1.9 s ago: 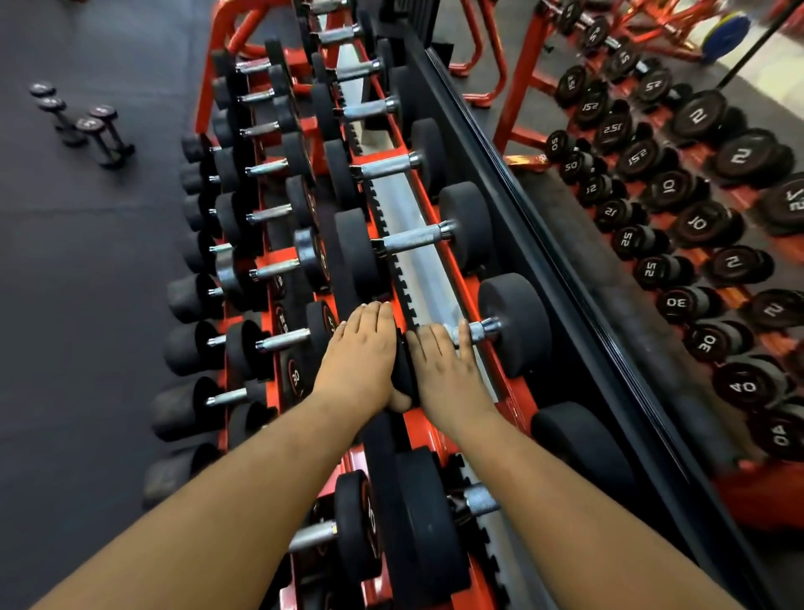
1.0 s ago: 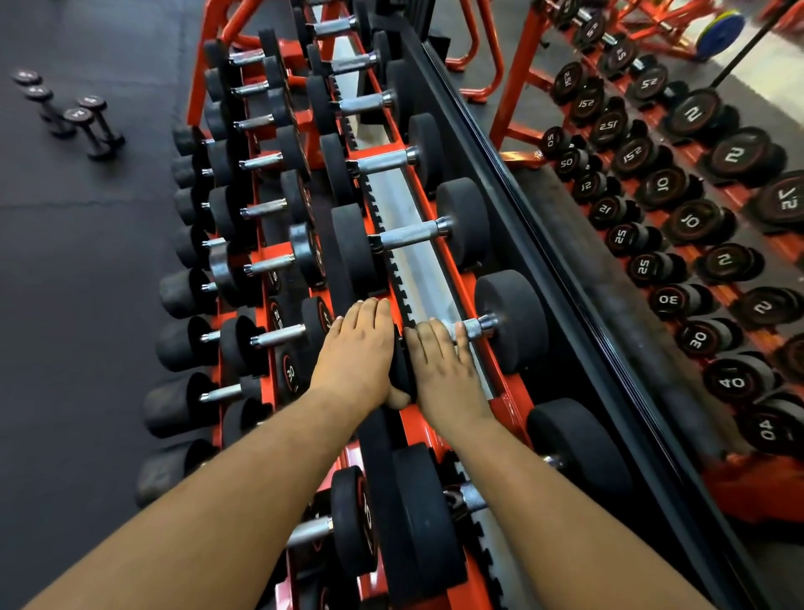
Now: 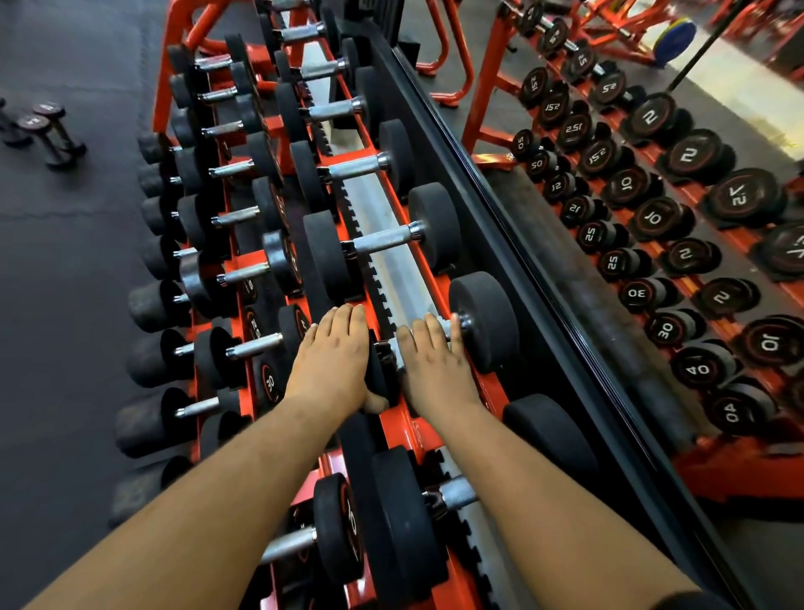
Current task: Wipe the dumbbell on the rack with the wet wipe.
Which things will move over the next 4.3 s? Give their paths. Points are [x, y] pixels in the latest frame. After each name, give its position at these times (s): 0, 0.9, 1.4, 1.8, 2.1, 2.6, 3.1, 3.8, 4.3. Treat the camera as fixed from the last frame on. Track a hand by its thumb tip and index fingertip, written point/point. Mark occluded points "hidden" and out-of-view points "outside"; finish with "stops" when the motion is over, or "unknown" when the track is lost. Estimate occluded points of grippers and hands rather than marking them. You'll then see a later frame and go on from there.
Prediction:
white wet wipe: [440, 327] [421, 349] [444, 369] [439, 333] [437, 334] [436, 335] [431, 337] [402, 346] [410, 351]
right hand: [418, 369]/[409, 334] [439, 356]/[436, 315] [439, 369]/[441, 357] [445, 312]/[438, 314] [440, 303]/[438, 312] [441, 308]/[434, 310] [440, 317]/[425, 316] [407, 314]/[383, 328] [392, 351]/[389, 344]

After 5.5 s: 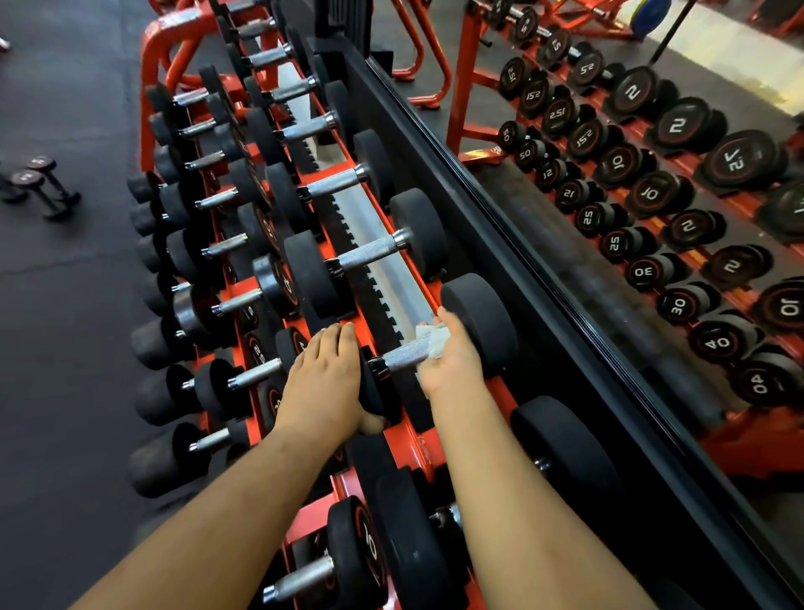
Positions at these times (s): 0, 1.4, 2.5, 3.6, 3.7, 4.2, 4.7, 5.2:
white wet wipe: [432, 340] hidden hidden [515, 477] [508, 478] [466, 508] [472, 511] [537, 538]
left hand: [386, 422]/[344, 318] outside/[398, 459] outside/[403, 471] outside/[403, 465] outside/[403, 469] outside/[403, 467] outside/[406, 470] outside/[407, 471]
right hand: [433, 305]/[427, 314] [467, 566]/[451, 500] [448, 517]/[440, 496] [484, 559]/[470, 485] [486, 543]/[472, 483] [488, 529]/[476, 476] [498, 524]/[497, 463] [541, 551]/[539, 504]

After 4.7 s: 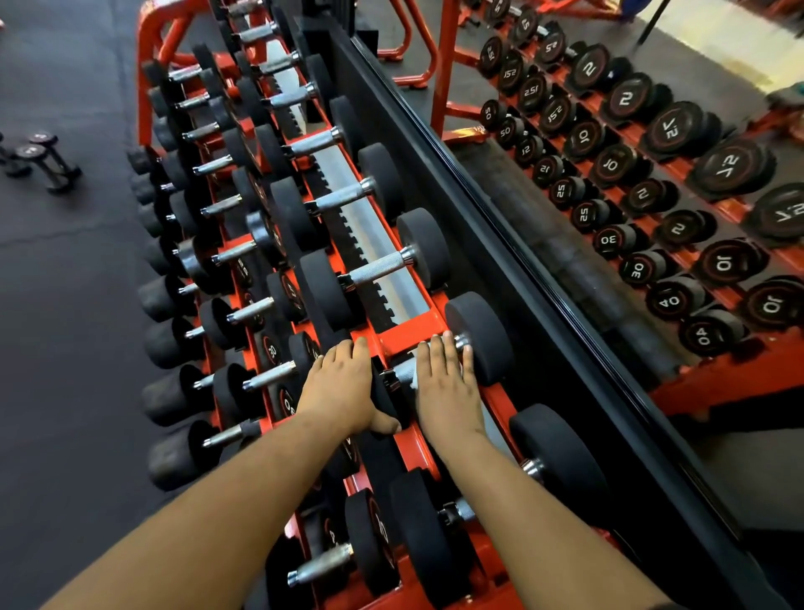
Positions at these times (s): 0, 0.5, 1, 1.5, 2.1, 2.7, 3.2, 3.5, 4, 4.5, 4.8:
white wet wipe: [410, 372] [453, 385] [438, 352] [442, 356] [431, 355] [423, 369] [421, 367] [405, 362] [458, 500] hidden hidden
left hand: [402, 428]/[359, 339] [404, 428]/[360, 338] [403, 426]/[360, 334] [401, 426]/[359, 336] [404, 426]/[360, 336] [402, 427]/[358, 337] [399, 432]/[359, 340] [395, 431]/[359, 343] [452, 542]/[389, 438] [470, 602]/[411, 484] [468, 602]/[412, 494]
right hand: [429, 381]/[429, 339] [454, 391]/[457, 365] [440, 335]/[438, 336] [447, 338]/[441, 340] [434, 330]/[430, 335] [435, 351]/[412, 358] [425, 370]/[422, 365] [411, 401]/[387, 364] [494, 542]/[453, 488] [470, 556]/[455, 497] [458, 525]/[451, 498]

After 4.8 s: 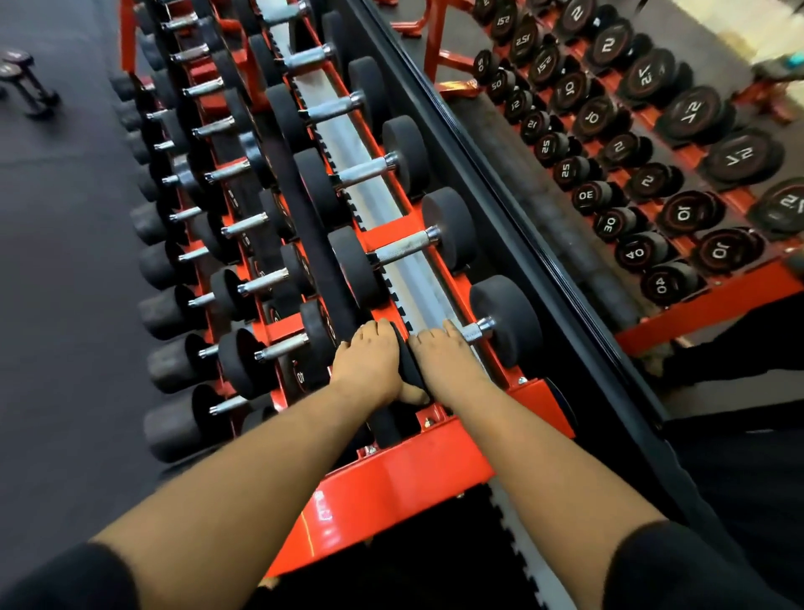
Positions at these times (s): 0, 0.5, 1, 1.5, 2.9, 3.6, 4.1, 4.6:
white wet wipe: hidden hidden hidden [429, 356] [483, 355] [470, 336] [467, 336] [457, 343]
left hand: [426, 404]/[386, 337] [430, 403]/[382, 327] [431, 400]/[383, 322] stops
right hand: [423, 367]/[419, 350] [423, 355]/[415, 348] [433, 348]/[421, 345] [432, 365]/[429, 342] [476, 354]/[479, 347] [470, 309]/[470, 314] [468, 313]/[463, 319] [463, 324]/[459, 324]

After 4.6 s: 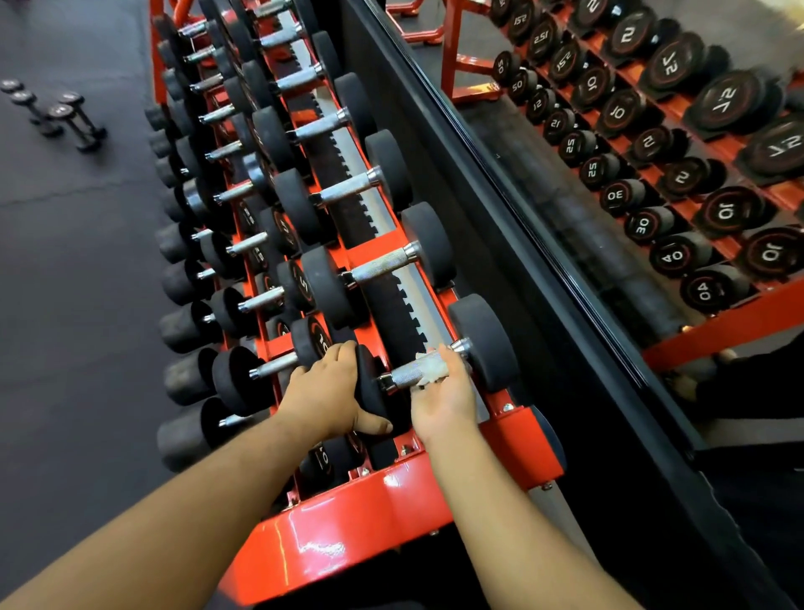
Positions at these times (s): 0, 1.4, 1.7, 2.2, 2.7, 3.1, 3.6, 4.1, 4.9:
white wet wipe: [428, 369] [436, 361] [437, 365] [423, 379] [353, 453] [178, 550] [97, 548] outside outside
left hand: [393, 429]/[355, 345] [392, 433]/[357, 344] [391, 430]/[357, 343] [394, 430]/[354, 342] [356, 469]/[351, 445] [158, 538]/[188, 525] [68, 509]/[80, 528] outside outside
right hand: [436, 348]/[431, 348] [393, 352]/[393, 359] [392, 355]/[396, 364] [400, 372]/[387, 386] [371, 468]/[376, 442] outside/[223, 487] [131, 542]/[150, 564] outside [44, 511]/[37, 507]

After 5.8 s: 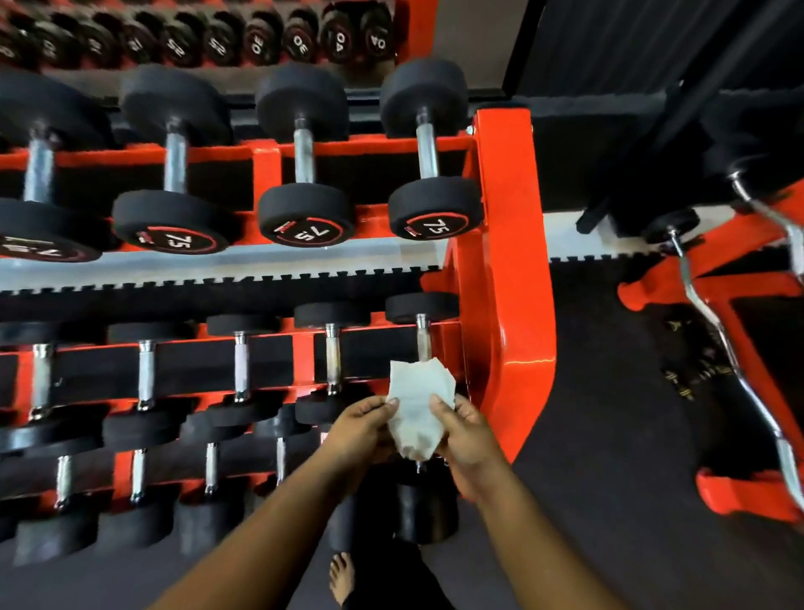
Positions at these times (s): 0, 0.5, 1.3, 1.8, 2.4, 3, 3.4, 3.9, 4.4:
white wet wipe: [418, 405] [450, 332] [422, 333] [423, 333] [421, 336] [429, 339] [429, 343] [429, 347] [418, 343]
left hand: [397, 406]/[406, 412] [404, 355]/[405, 355] [387, 365]/[391, 365] [393, 358]/[399, 362] [394, 356]/[399, 360] [393, 356]/[398, 359] [395, 356]/[400, 360] [394, 356]/[400, 360] [393, 357]/[393, 358]
right hand: [431, 401]/[422, 396] [465, 344]/[457, 332] [403, 334]/[410, 335] [404, 335]/[408, 338] [405, 330]/[412, 336] [403, 351]/[408, 357] [403, 356]/[408, 361] [416, 347]/[416, 354] [403, 333]/[408, 336]

